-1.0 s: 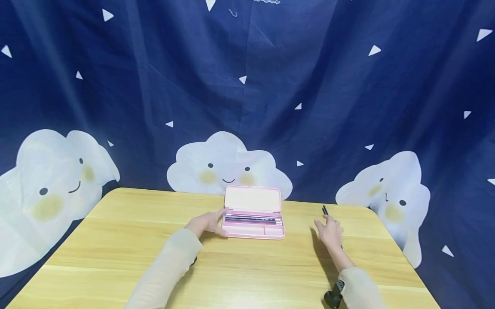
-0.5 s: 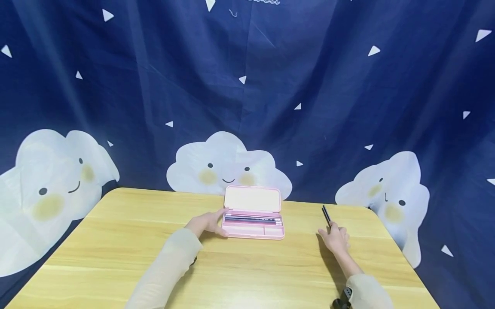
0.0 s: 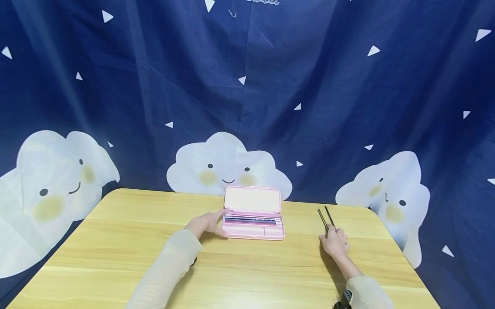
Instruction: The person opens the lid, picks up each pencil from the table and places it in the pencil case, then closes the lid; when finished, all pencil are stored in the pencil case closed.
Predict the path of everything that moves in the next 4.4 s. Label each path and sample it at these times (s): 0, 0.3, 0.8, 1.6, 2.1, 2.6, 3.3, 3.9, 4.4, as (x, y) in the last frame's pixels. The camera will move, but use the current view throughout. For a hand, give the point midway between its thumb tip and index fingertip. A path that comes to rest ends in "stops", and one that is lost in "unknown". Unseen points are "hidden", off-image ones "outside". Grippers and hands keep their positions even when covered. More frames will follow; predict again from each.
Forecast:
dark pencil with eraser: (326, 227) (323, 230) (318, 230) (301, 223) (283, 219) (265, 216) (252, 217) stops
right hand: (324, 231) (322, 233) (320, 234) (302, 226) (283, 220) (266, 218) (252, 218) stops

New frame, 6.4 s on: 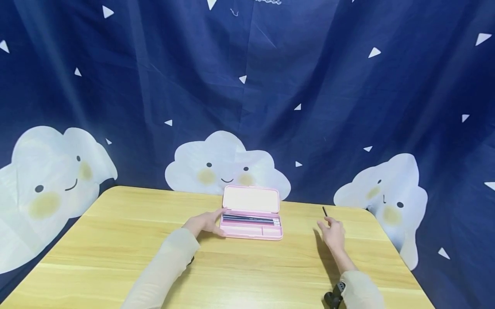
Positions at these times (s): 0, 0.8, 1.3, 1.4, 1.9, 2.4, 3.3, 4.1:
dark pencil with eraser: (327, 216) (326, 225) (315, 228) (312, 227) (295, 217) (272, 213) (251, 213) (248, 214)
right hand: (322, 221) (326, 229) (318, 232) (316, 230) (298, 220) (275, 218) (254, 217) (252, 219)

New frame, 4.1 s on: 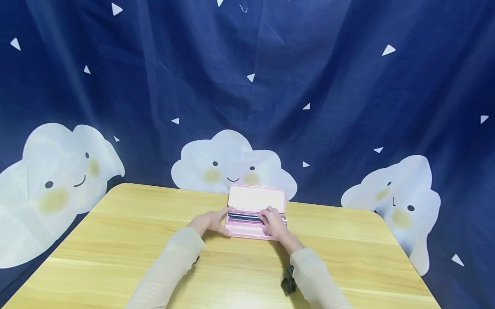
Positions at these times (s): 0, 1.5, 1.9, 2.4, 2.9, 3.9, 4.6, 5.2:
right hand: (257, 219) (283, 203) (286, 202) (290, 197) (292, 202) (288, 218) (284, 224) (284, 224)

